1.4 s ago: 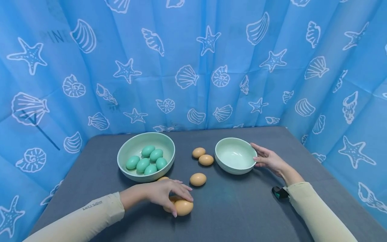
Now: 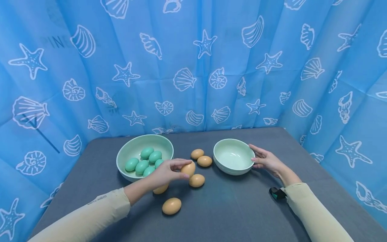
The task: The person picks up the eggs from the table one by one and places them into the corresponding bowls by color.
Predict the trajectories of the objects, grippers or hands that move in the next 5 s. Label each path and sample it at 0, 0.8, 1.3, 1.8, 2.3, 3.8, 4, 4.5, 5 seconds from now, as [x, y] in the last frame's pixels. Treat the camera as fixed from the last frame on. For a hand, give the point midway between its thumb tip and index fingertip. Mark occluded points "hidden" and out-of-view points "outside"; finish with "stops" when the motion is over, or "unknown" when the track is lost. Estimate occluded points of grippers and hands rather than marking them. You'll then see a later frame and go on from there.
brown egg: [188, 169] [198, 163] [204, 156] [211, 152] [219, 150] [236, 152] [236, 153] [236, 158] [235, 158]
left hand: [195, 168] [204, 158] [209, 152] [217, 149] [224, 146] [241, 148] [242, 150] [243, 155] [242, 155]

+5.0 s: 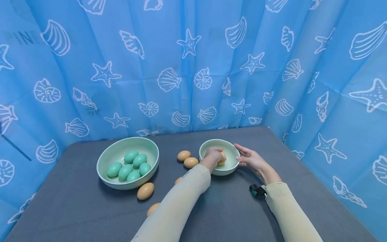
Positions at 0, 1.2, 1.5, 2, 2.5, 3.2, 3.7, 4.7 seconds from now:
left hand: [228, 155] [204, 147] [195, 149] [180, 158] [168, 165] [165, 194] [164, 211] [166, 208]

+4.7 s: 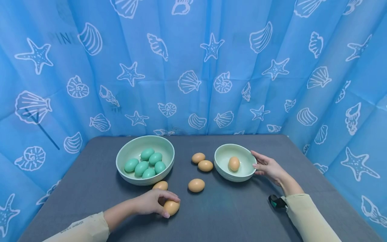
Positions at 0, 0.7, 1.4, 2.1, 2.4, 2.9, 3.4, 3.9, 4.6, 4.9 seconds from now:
brown egg: [171, 207] [178, 194] [184, 181] [195, 177] [199, 173] [207, 171] [212, 164] [221, 160] [234, 162] [239, 164]
left hand: [179, 209] [186, 193] [192, 181] [203, 176] [206, 171] [214, 168] [220, 162] [229, 158] [241, 160] [247, 164]

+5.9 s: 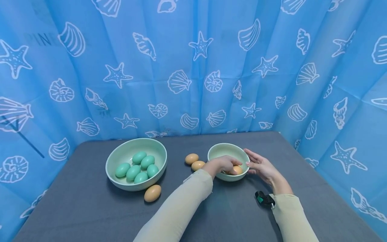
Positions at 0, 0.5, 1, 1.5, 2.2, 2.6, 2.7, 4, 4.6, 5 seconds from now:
left hand: [244, 170] [242, 169] [238, 164] [228, 160] [213, 166] [202, 168] [201, 169] [194, 182] [198, 188] [197, 189]

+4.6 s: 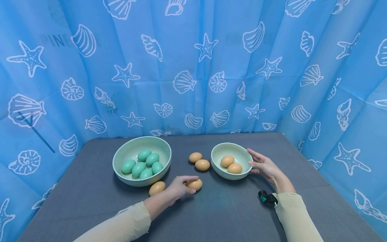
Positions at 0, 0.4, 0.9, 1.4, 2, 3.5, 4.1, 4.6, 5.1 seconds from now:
brown egg: [194, 184] [195, 184] [195, 185] [194, 184] [197, 179] [214, 165] [227, 161] [236, 165] [239, 168]
left hand: [201, 185] [201, 186] [201, 185] [201, 183] [203, 178] [221, 164] [234, 161] [243, 164] [246, 167]

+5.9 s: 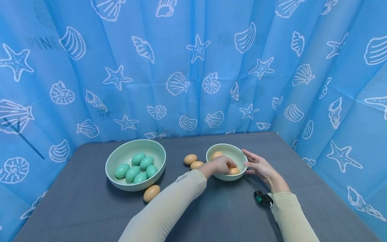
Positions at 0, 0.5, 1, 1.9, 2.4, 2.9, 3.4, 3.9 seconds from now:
left hand: [237, 171] [238, 169] [225, 164] [199, 161] [188, 164] [180, 170] [174, 174] [166, 186]

